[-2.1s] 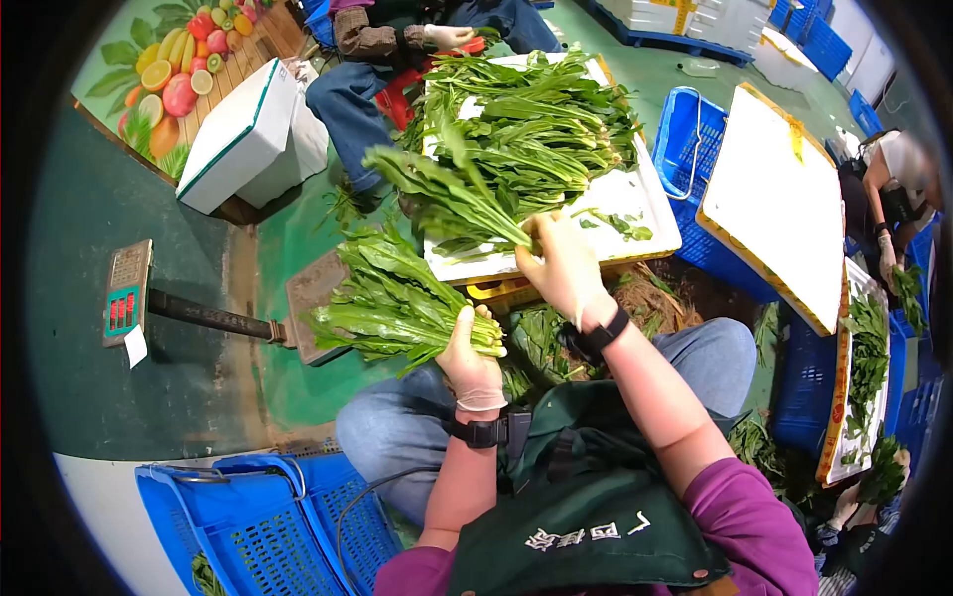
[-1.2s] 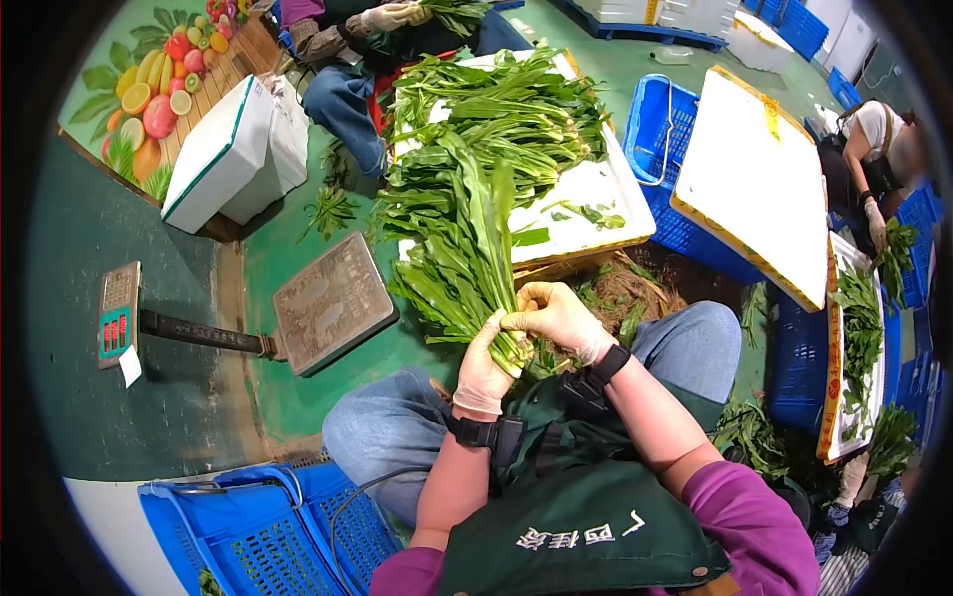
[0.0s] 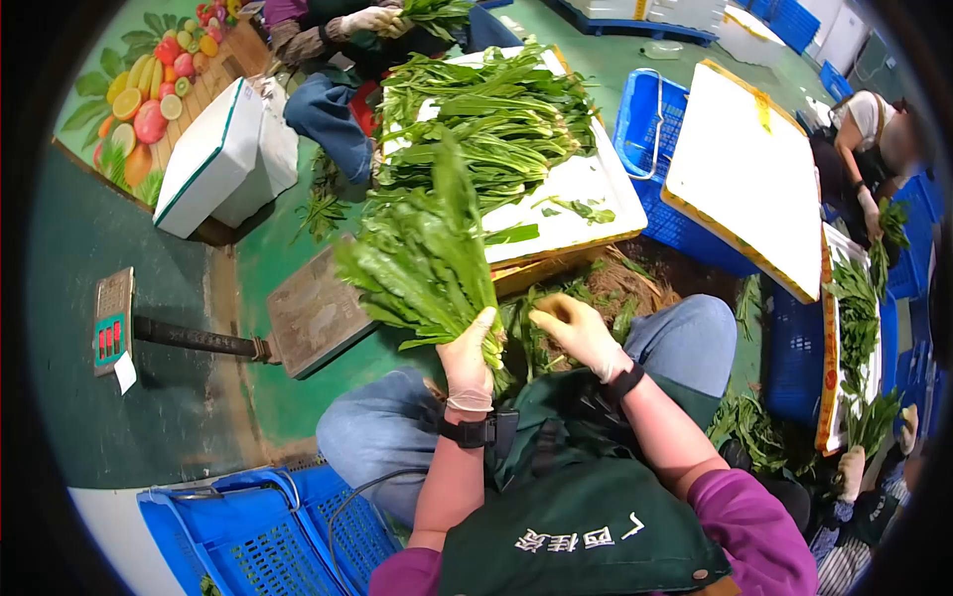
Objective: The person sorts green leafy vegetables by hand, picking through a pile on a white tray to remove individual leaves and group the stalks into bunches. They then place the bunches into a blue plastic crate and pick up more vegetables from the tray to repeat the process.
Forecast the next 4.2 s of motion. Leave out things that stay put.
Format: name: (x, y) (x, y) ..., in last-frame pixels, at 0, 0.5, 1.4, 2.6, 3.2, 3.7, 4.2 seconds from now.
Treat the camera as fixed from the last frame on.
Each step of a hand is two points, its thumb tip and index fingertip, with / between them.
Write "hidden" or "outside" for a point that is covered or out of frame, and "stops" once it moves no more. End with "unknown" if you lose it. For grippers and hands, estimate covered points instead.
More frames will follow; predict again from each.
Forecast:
bunch of leafy greens: (429, 261) (471, 269) (450, 279) (481, 272) (449, 280) (444, 290) (473, 273)
left hand: (487, 311)/(473, 299) (509, 315)/(498, 299) (502, 315)/(488, 298) (503, 317)/(512, 310) (480, 314)/(489, 309) (478, 320)/(487, 317) (488, 316)/(499, 309)
right hand: (531, 324)/(544, 310) (514, 337)/(522, 317) (518, 327)/(517, 318) (521, 318)/(516, 297) (502, 353)/(507, 345) (508, 374)/(505, 356) (506, 349)/(518, 337)

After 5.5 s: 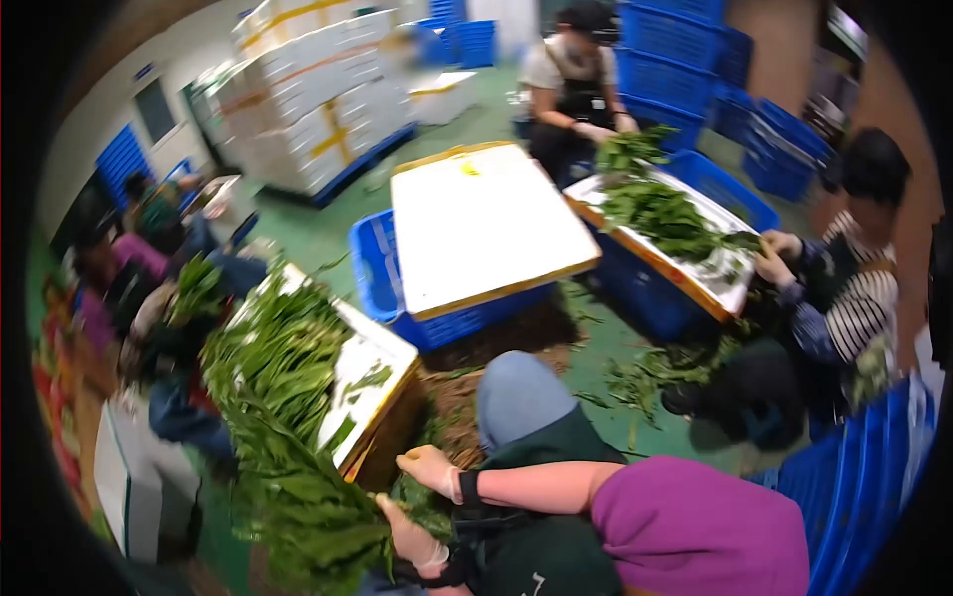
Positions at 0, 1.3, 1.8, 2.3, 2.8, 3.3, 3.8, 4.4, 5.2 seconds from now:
bunch of leafy greens: (310, 507) (493, 292) (550, 283) (566, 306) (565, 317) (558, 326) (564, 322) (568, 322) (574, 323)
left hand: (377, 498)/(381, 488) (546, 384)/(545, 362) (560, 350)/(543, 329) (549, 349)/(529, 319) (539, 368)/(539, 349) (532, 377)/(535, 374) (542, 368)/(547, 359) (550, 366)/(559, 358) (549, 368)/(558, 358)
right hand: (396, 457)/(401, 465) (653, 192)/(649, 195) (557, 357)/(539, 323) (577, 324)/(546, 322) (587, 334)/(547, 338) (583, 339)/(538, 345) (587, 341)/(548, 347) unknown

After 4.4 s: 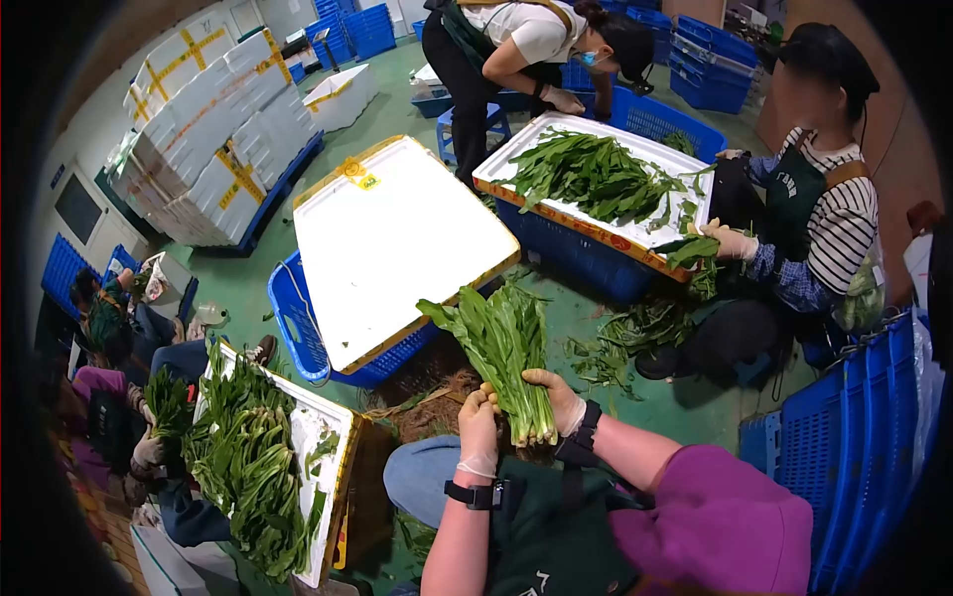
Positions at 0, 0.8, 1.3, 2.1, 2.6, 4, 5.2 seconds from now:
bunch of leafy greens: (492, 354) (499, 353) (497, 356) (614, 244) (796, 38) hidden (212, 586)
blue plastic crate of greens: (658, 131) (658, 131) (658, 131) (658, 131) (658, 131) (209, 560) outside
left hand: (489, 399)/(497, 386) (489, 401)/(497, 387) (488, 403)/(495, 388) (434, 352)/(443, 342) (477, 142)/(503, 155) unknown

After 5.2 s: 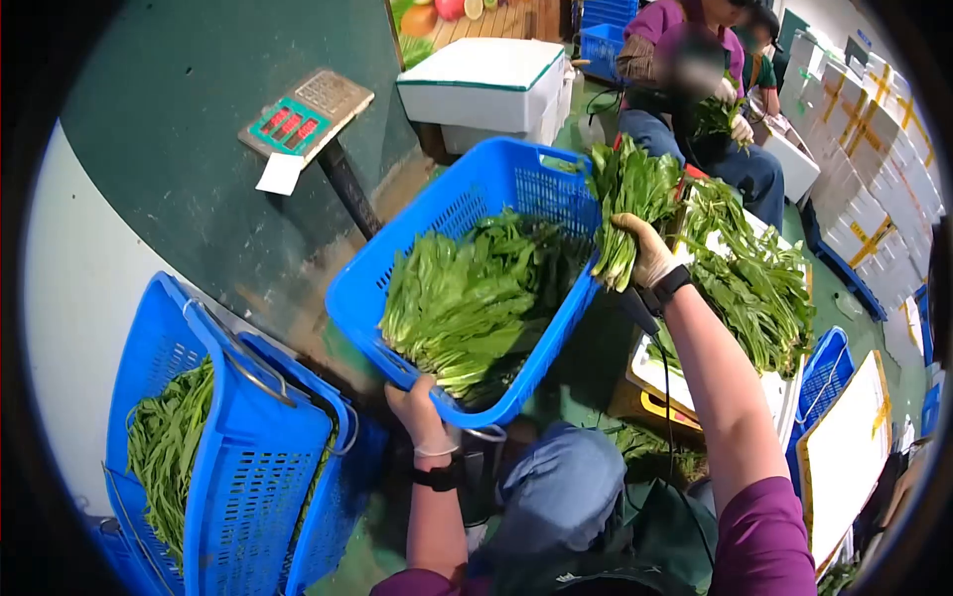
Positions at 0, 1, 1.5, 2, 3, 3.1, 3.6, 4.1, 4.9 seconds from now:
bunch of leafy greens: (631, 201) (622, 408) (634, 531) (532, 236) hidden hidden hidden hidden hidden
blue plastic crate of greens: (469, 283) (483, 262) stops
bunch of leafy greens: hidden hidden hidden hidden hidden hidden (767, 386) (747, 428) (757, 436)
left hand: (426, 378)/(416, 372) (648, 499)/(717, 487) (628, 535)/(701, 509) (540, 218)/(541, 207) (737, 266)/(735, 261) (775, 337)/(776, 328) (734, 435)/(732, 431) (720, 460)/(719, 452) (724, 467)/(729, 455)
right hand: (617, 217)/(606, 223) (663, 477)/(645, 465) (703, 527)/(623, 535) (820, 417)/(787, 392) (758, 380)/(768, 363) (753, 373)/(759, 364) (741, 441)/(733, 438) (738, 450)/(732, 443) (743, 459)/(739, 441)

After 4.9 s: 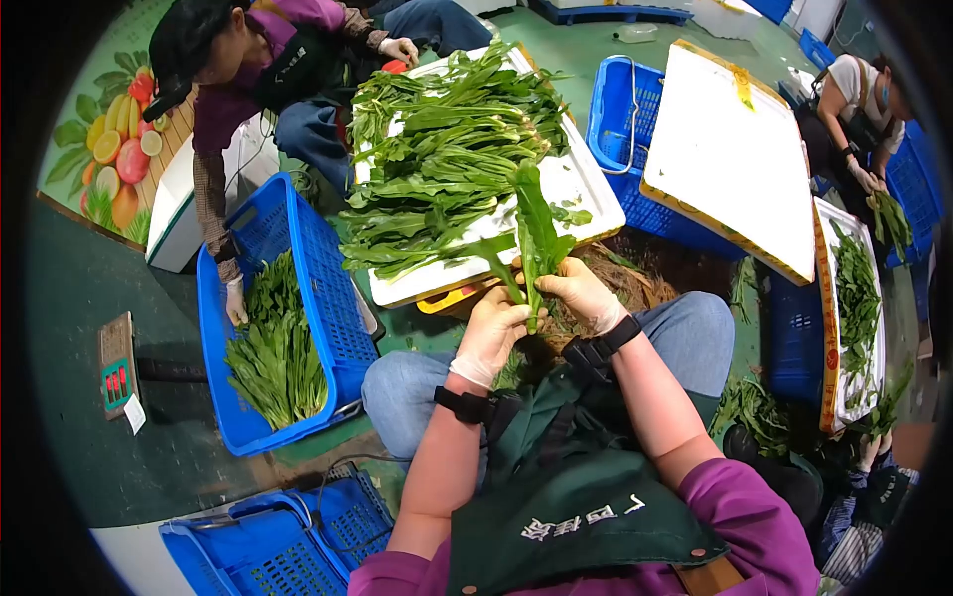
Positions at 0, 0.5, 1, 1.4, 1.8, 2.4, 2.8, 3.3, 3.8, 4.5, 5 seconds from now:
bunch of leafy greens: (536, 246) (390, 271) (389, 267) (395, 252) (384, 259) (404, 253) (426, 236) (398, 248) (446, 244) (464, 243) (466, 247)
left hand: (524, 305)/(527, 286) (456, 292)/(456, 285) (441, 280)/(439, 277) (441, 264)/(449, 253) (435, 270)/(440, 262) (460, 272)/(460, 268) (471, 274)/(478, 266) (438, 270)/(449, 262) (487, 285)/(485, 268) (496, 291)/(494, 271) (495, 299)/(488, 273)
right hand: (537, 280)/(521, 267) (481, 235)/(481, 227) (470, 242)/(472, 235) (483, 258)/(476, 259) (505, 203)/(507, 187) (508, 245)/(512, 236) (488, 271)/(498, 256) (492, 340)/(488, 320) (493, 262)/(494, 252) (509, 255)/(499, 253) (511, 265)/(514, 247)

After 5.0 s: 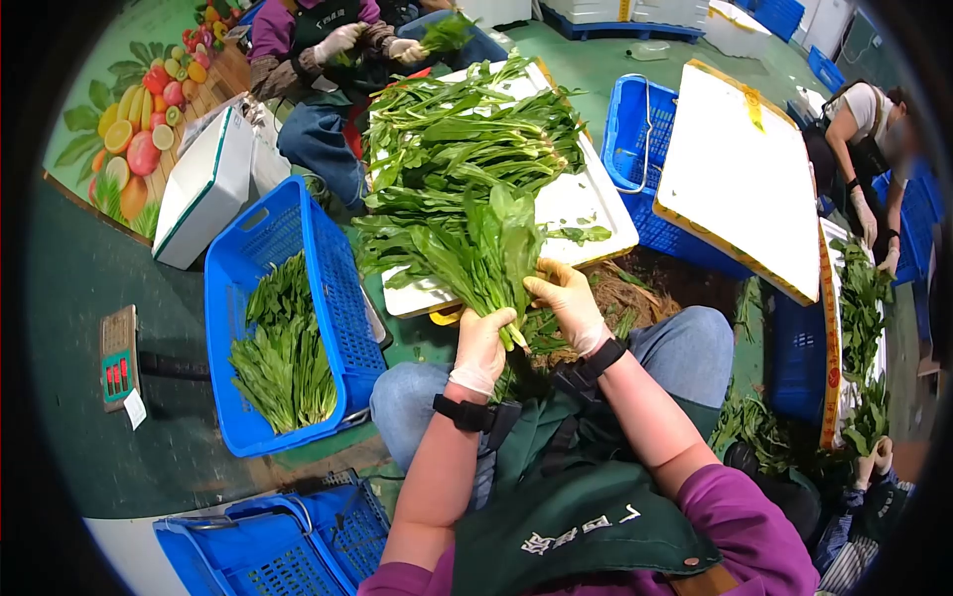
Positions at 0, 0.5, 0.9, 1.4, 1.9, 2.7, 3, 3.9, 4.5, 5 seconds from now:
bunch of leafy greens: (484, 261) (493, 260) (499, 255) (490, 257) (373, 285) (409, 274) (438, 263) (415, 264) (436, 250) (395, 280)
left hand: (510, 313)/(504, 287) (524, 321)/(513, 291) (527, 314)/(519, 293) (515, 313)/(513, 292) (432, 300)/(436, 292) (472, 297)/(465, 282) (468, 293)/(467, 278) (449, 297)/(463, 292) (496, 300)/(484, 285) (458, 296)/(453, 285)
right hand: (528, 280)/(531, 262) (571, 234)/(561, 229) (539, 277)/(541, 258) (530, 287)/(524, 268) (498, 237)/(498, 222) (511, 274)/(505, 255) (496, 309)/(492, 287) (481, 313)/(486, 311) (504, 330)/(504, 322) (516, 305)/(510, 309)

